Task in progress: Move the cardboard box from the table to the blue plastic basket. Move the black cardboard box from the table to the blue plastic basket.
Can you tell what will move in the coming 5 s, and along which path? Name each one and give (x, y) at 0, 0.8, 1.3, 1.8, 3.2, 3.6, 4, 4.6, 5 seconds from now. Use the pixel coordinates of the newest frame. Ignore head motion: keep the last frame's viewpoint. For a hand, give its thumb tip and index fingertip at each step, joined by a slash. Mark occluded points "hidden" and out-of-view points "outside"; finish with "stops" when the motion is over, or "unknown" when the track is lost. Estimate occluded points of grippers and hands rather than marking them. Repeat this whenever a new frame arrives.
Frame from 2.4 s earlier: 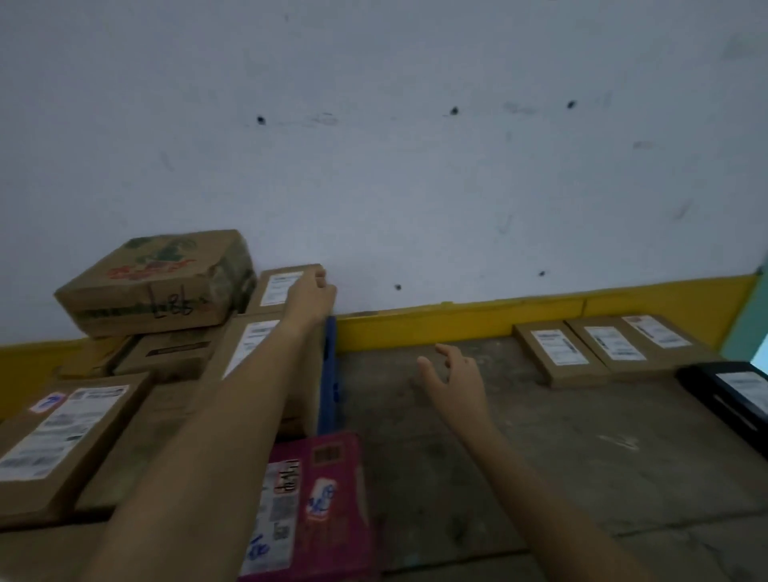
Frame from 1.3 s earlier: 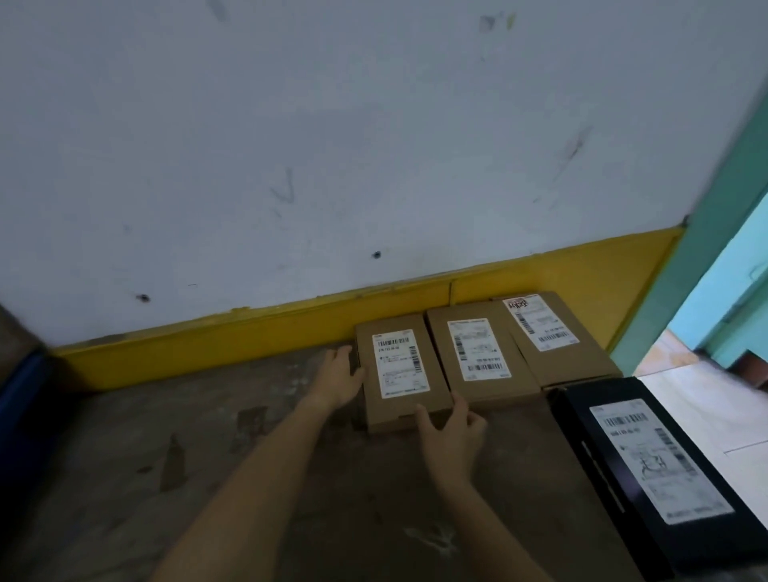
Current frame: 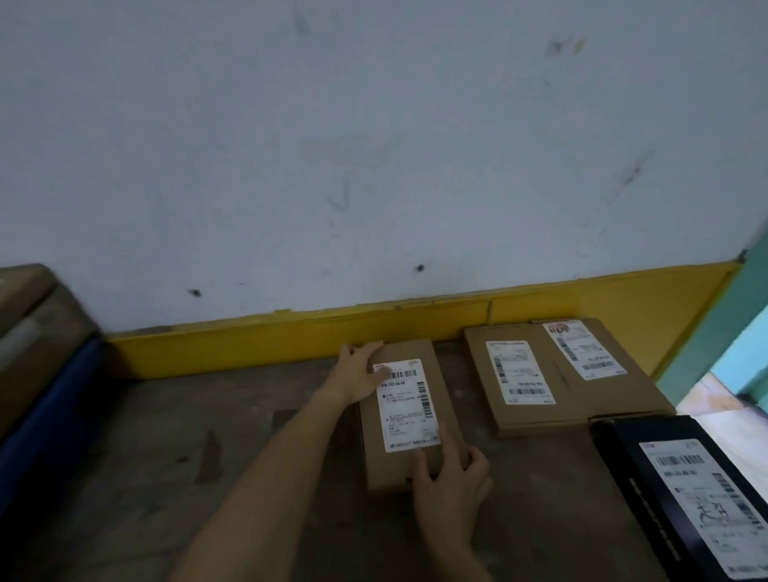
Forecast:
flat brown cardboard box with white label: (406, 412) outside outside outside outside stops
black cardboard box with white label: (694, 504) (694, 504) (694, 504) (694, 504) (694, 504) (694, 504) (694, 504) (707, 518) (716, 528)
left hand: (390, 365)/(380, 338) outside outside outside outside (368, 525)/(354, 436) (600, 440)/(568, 393) (663, 449)/(626, 403) (674, 462)/(643, 421)
right hand: (415, 445)/(444, 415) outside unknown

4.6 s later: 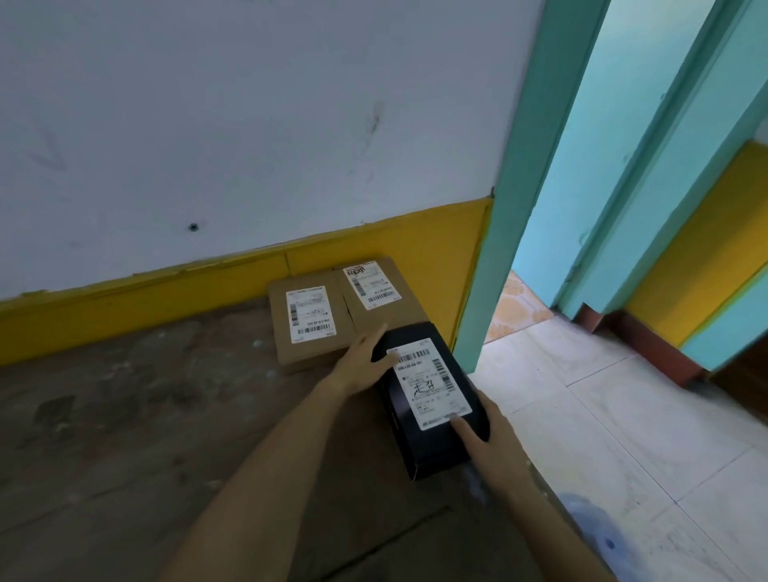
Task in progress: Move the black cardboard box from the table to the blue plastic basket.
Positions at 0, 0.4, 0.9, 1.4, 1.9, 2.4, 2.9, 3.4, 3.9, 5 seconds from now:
black cardboard box with white label: (428, 394) (430, 399) (312, 426) hidden hidden hidden hidden hidden hidden hidden
left hand: (400, 350)/(385, 321) (403, 357)/(393, 332) (261, 377)/(244, 334) unknown
right hand: (450, 413)/(467, 387) (455, 419)/(471, 387) (341, 456)/(367, 390) unknown

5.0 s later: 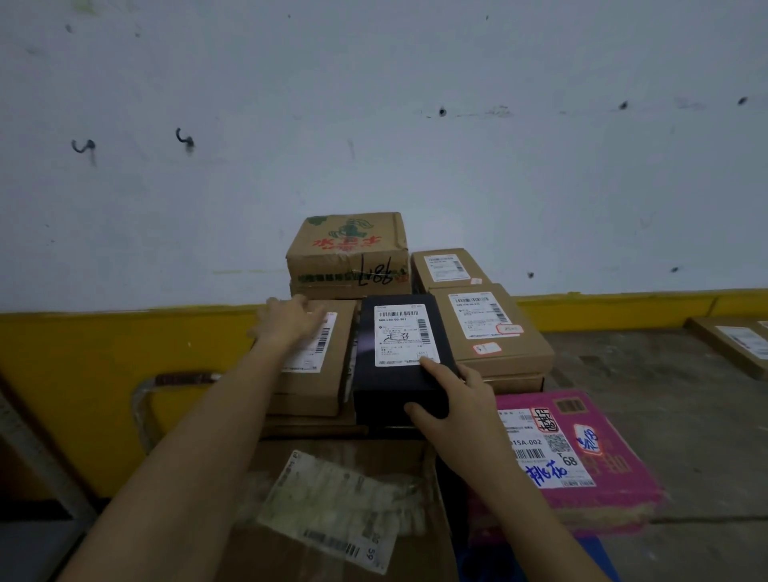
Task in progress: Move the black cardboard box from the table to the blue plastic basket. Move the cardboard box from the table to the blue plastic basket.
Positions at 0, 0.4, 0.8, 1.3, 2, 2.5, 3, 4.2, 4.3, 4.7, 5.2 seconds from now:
flat brown cardboard box with white label: (742, 346) (742, 346) (742, 346) (742, 346) (742, 346) (742, 346) (745, 354) (754, 371) (754, 375) (662, 403) (508, 414)
left hand: (321, 305)/(303, 301) (331, 313)/(305, 305) (350, 276)/(328, 270) (590, 273)/(555, 267) outside/(741, 297) (716, 326)/(696, 314) (716, 327)/(696, 315) (759, 338)/(702, 316) outside/(705, 325) (738, 404)/(640, 386) (553, 455)/(482, 448)
right hand: (408, 396)/(421, 346) (405, 396)/(419, 345) (448, 382)/(468, 329) (739, 376)/(728, 335) outside outside outside outside outside outside (629, 423)/(607, 386)

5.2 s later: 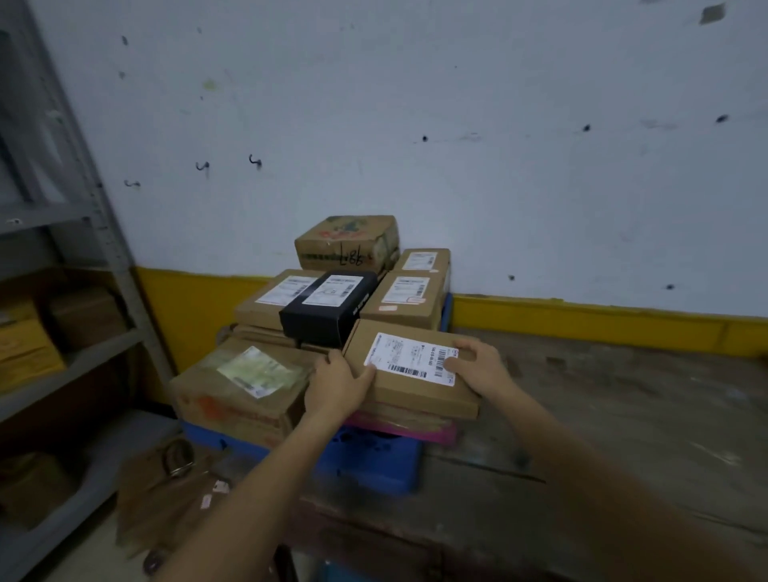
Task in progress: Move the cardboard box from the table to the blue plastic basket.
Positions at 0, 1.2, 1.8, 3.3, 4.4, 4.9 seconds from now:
flat brown cardboard box with red-stamped label: outside outside outside outside (748, 381) (532, 387)
left hand: (372, 362)/(341, 356) (479, 324)/(461, 312) outside/(767, 341) outside (699, 358)/(660, 337) (498, 377)/(459, 345)
right hand: (443, 360)/(450, 340) (533, 364)/(545, 338) outside outside outside (566, 373)/(563, 340)

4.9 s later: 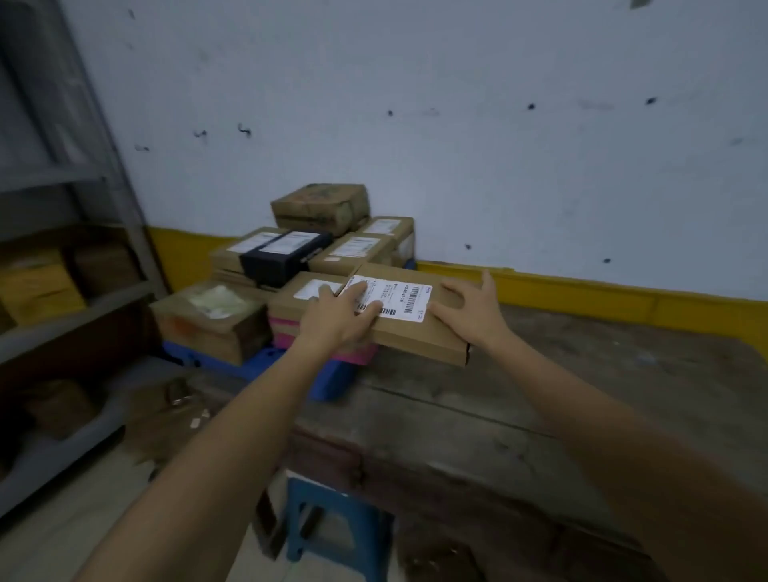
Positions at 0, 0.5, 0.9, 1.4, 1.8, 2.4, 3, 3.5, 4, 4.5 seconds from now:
flat brown cardboard box with white label: (310, 295) (310, 295) (310, 295) (310, 295) (310, 295) (310, 295) (310, 295) (362, 306) (356, 305) (337, 300)
flat brown cardboard box with red-stamped label: (406, 310) (193, 302) (212, 303) (217, 301) (207, 295) (211, 293) (222, 295) (227, 297) (230, 297) (222, 295)
left hand: (378, 300)/(361, 279) (155, 293)/(151, 275) (182, 291)/(181, 279) (194, 286)/(197, 278) (187, 290)/(194, 276) (195, 291)/(199, 280) (196, 294)/(200, 282) (199, 297)/(200, 287) (201, 297)/(203, 287) (250, 301)/(266, 287)
right hand: (428, 299)/(440, 278) (202, 286)/(229, 267) (217, 290)/(242, 276) (224, 292)/(246, 282) (199, 306)/(235, 287) (201, 301)/(240, 286) (233, 276)/(267, 268) (356, 301)/(390, 298) (351, 300)/(386, 295) (286, 291)/(315, 284)

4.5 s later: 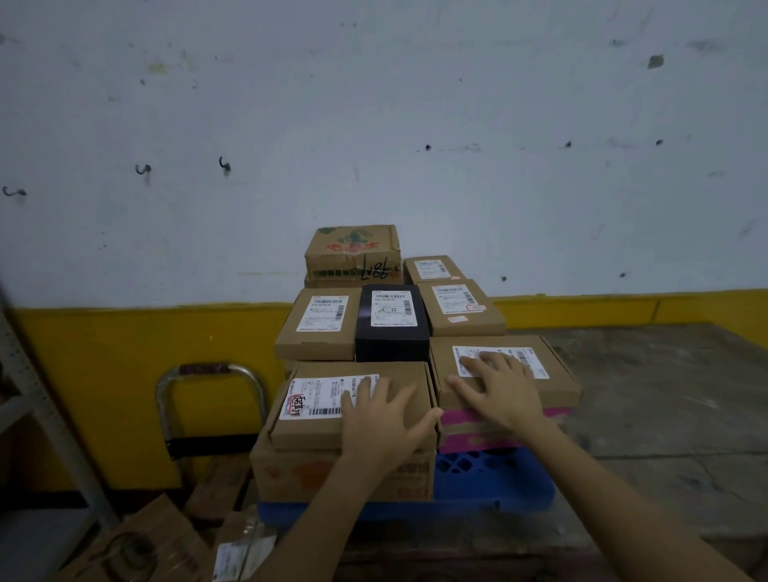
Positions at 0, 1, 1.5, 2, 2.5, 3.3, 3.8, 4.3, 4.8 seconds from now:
left hand: (434, 405)/(411, 376) (415, 346)/(397, 317) (411, 358)/(400, 315) (412, 354)/(401, 315) (401, 326)/(381, 295) (323, 314)/(306, 299) (387, 305)/(378, 291) (387, 304)/(375, 290) (370, 282)/(358, 270)
right hand: (449, 376)/(460, 356) (484, 319)/(494, 303) (470, 304)/(485, 296) (464, 307)/(476, 296) (497, 298)/(509, 288) (505, 315)/(517, 296) (410, 302)/(420, 293) (410, 297)/(418, 297) (420, 278)/(430, 272)

